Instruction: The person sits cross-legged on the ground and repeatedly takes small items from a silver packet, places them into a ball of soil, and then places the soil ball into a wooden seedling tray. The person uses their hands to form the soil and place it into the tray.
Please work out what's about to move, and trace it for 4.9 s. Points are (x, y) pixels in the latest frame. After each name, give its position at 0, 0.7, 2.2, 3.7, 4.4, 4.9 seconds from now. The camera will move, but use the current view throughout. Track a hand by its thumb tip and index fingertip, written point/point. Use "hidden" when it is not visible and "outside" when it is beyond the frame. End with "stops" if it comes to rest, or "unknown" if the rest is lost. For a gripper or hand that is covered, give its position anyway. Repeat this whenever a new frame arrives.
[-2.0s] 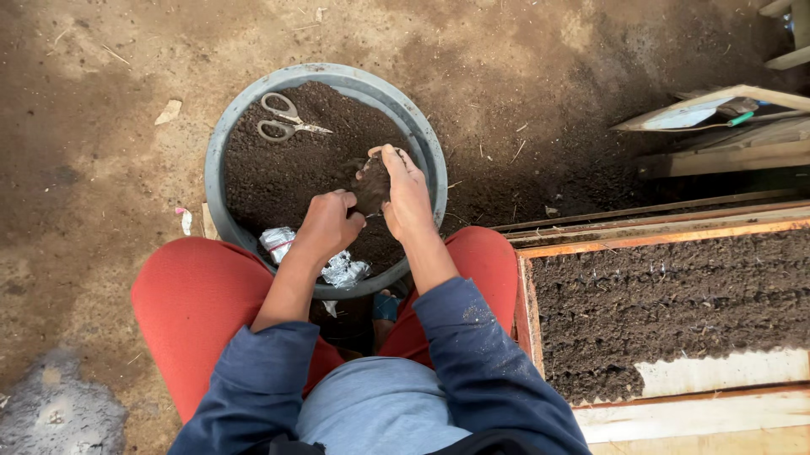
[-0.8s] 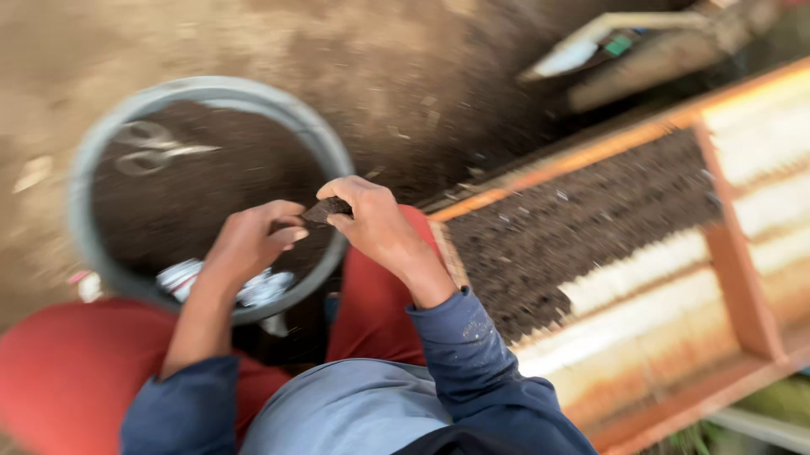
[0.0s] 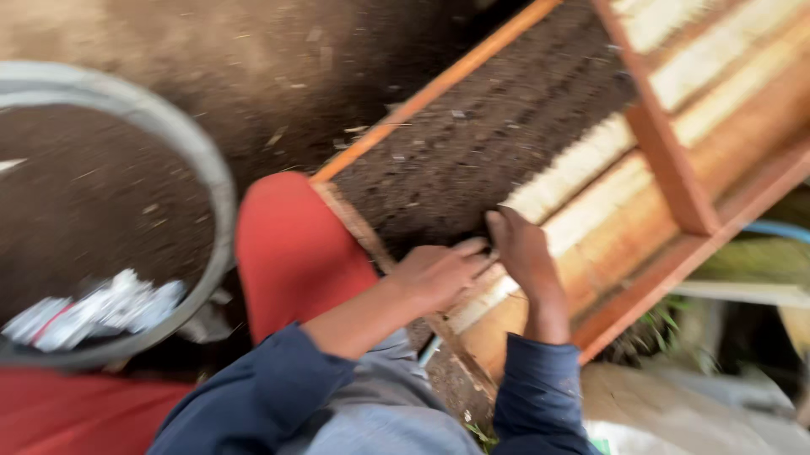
small plastic seedling bag: hidden hidden (94, 257) (72, 248) (535, 212) (483, 229)
left hand: (484, 280)/(482, 271) (116, 269)/(98, 273) (68, 256)/(93, 249) (104, 258)/(75, 217) (446, 274)/(467, 250) (481, 277)/(472, 271)
right hand: (491, 214)/(494, 211) (222, 205)/(218, 201) (113, 245)/(96, 238) (107, 246)/(81, 220) (528, 226)/(534, 203) (485, 193)/(487, 200)

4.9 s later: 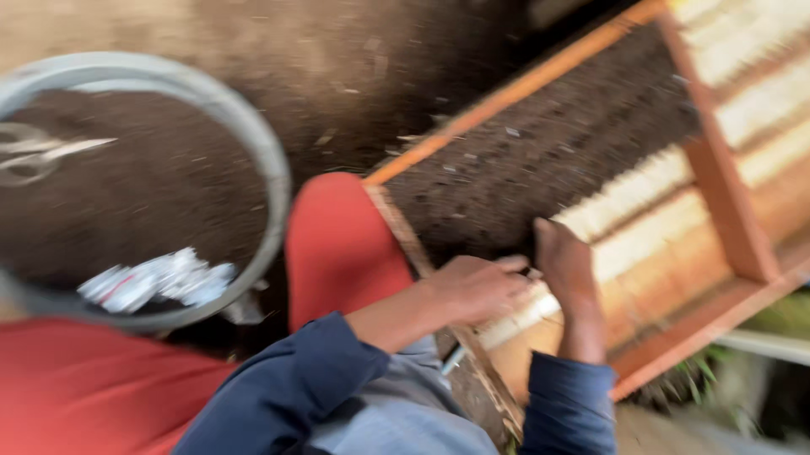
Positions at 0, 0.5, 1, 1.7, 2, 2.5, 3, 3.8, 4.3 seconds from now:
small plastic seedling bag: (532, 257) (564, 259) stops
small plastic seedling bag: hidden hidden hidden (198, 226) (211, 239) (188, 245) (144, 242) (128, 232) (172, 225)
left hand: (527, 304)/(518, 296) (231, 261)/(208, 246) (192, 247)/(187, 244) (169, 219)/(178, 228) (194, 222)/(189, 222) (188, 239)/(194, 250) (115, 239)/(134, 226) (98, 237)/(117, 220) (152, 225)/(163, 213)
right hand: (538, 221)/(539, 229) (348, 191)/(349, 184) (192, 219)/(199, 207) (221, 244)/(226, 239) (200, 219)/(202, 205) (183, 265)/(186, 257) (199, 224)/(192, 205) (180, 155)/(179, 157) (183, 217)/(176, 201)

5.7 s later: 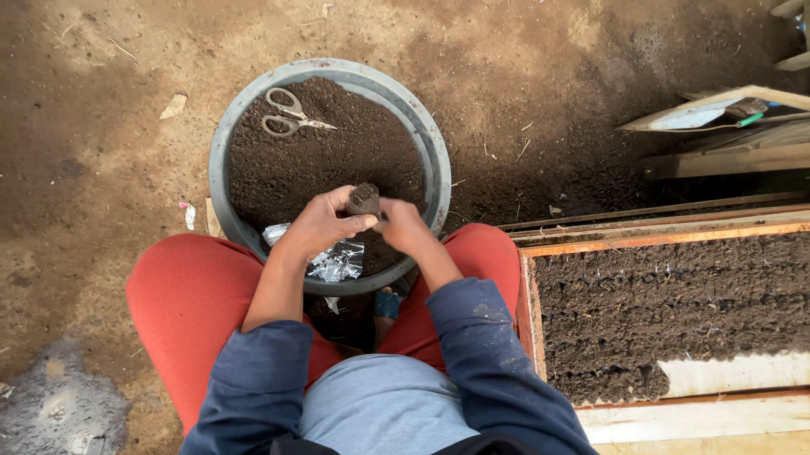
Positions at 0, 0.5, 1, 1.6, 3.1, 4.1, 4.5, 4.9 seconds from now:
small plastic seedling bag: (363, 202) (374, 215) (506, 236) (634, 369) (670, 382) stops
left hand: (377, 219)/(373, 204) (391, 232)/(390, 207) (397, 228)/(393, 191) (634, 409)/(645, 409) (352, 213)/(348, 224) (348, 224)/(356, 219) (366, 223)/(360, 204) (358, 221)/(358, 198)
right hand: (369, 224)/(367, 205) (378, 177)/(375, 201) (499, 244)/(506, 224) (657, 357)/(652, 353) (353, 214)/(356, 206) (362, 193)/(367, 185) (382, 164)/(369, 172) (370, 206)/(354, 195)

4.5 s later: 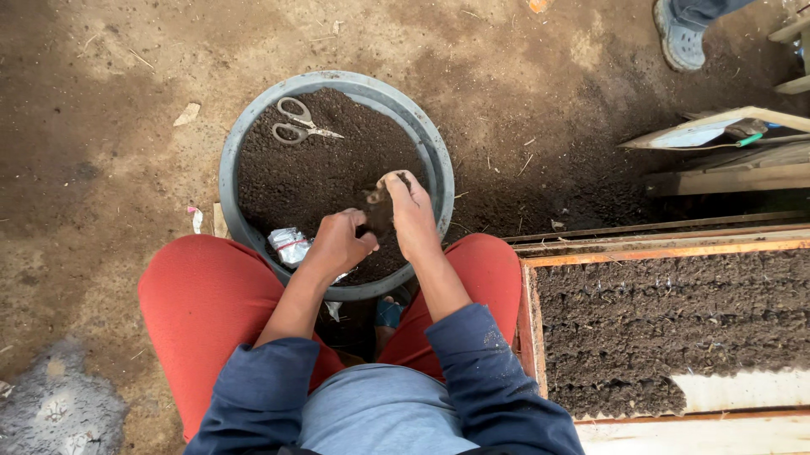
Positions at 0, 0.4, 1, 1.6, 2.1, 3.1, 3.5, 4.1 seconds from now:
small plastic seedling bag: (362, 230) (363, 225) (364, 218) (363, 226) (360, 221) (372, 232) (535, 244) (662, 382)
left hand: (374, 232)/(368, 214) (366, 230)/(366, 208) (369, 243)/(369, 212) (382, 236)/(379, 221) (369, 236)/(365, 220) (382, 243)/(379, 219) (392, 230)/(393, 212) (621, 420)/(643, 410)
right hand: (391, 176)/(377, 182) (378, 215)/(364, 205) (385, 226)/(373, 215) (400, 166)/(390, 183) (397, 214)/(385, 201) (366, 245)/(360, 216) (521, 249)/(525, 231) (676, 380)/(673, 374)

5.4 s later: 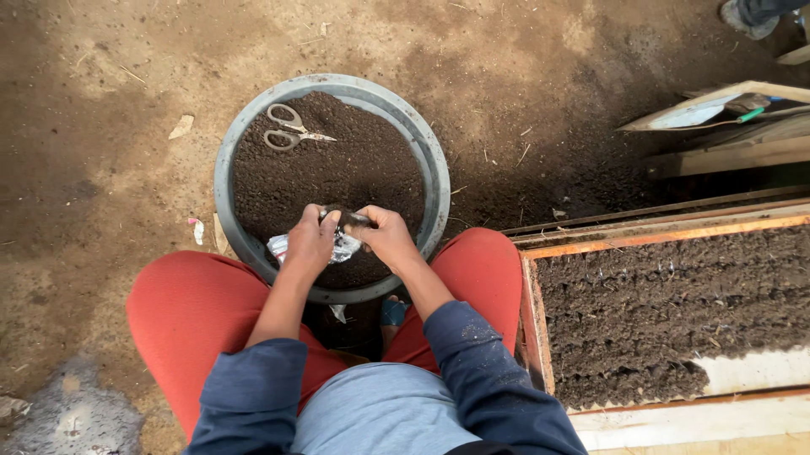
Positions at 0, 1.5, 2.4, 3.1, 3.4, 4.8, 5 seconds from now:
small plastic seedling bag: (344, 220) (350, 222) (352, 226) (350, 224) (356, 221) (371, 207) (359, 207)
left hand: (336, 212)/(325, 214) (337, 209)/(335, 215) (346, 214)/(344, 218) (327, 212)/(340, 215) (353, 220)/(367, 215) (365, 228)/(367, 194) (379, 231)/(375, 220)
right hand: (347, 228)/(349, 224) (358, 170)/(359, 190) (347, 231)/(359, 227) (356, 214)/(365, 192) (382, 159)/(378, 161) (386, 217)/(379, 214) (390, 222)/(372, 180)

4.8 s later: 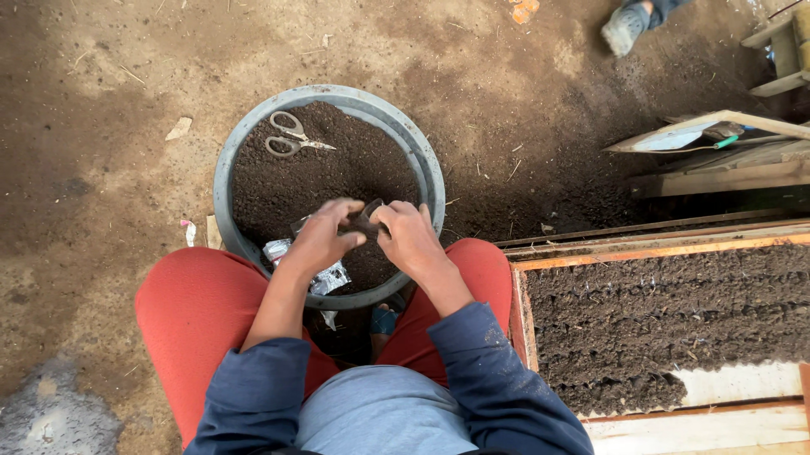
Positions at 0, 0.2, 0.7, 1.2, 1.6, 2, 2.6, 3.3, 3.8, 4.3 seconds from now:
small plastic seedling bag: (368, 216) (356, 216) (362, 232) (365, 233) (371, 232) (507, 240) (665, 374) (683, 385) stops
small plastic seedling bag: hidden hidden hidden hidden hidden hidden hidden (299, 228) (330, 228) (335, 220)
left hand: (362, 236)/(364, 204) (374, 240)/(371, 228) (386, 250)/(381, 228) (387, 249)/(379, 228) (380, 248)/(375, 222) (375, 240)/(370, 198) (575, 420)/(618, 407) (297, 225)/(274, 215) (326, 230)/(322, 216) (333, 204)/(338, 206)
right hand: (383, 227)/(375, 223) (387, 231)/(370, 190) (406, 164)/(398, 185) (368, 174)/(375, 205) (369, 251)/(361, 215) (489, 246)/(491, 225) (662, 370)/(663, 359) (479, 217)/(491, 218) (329, 228)/(334, 197) (337, 225)/(346, 221)

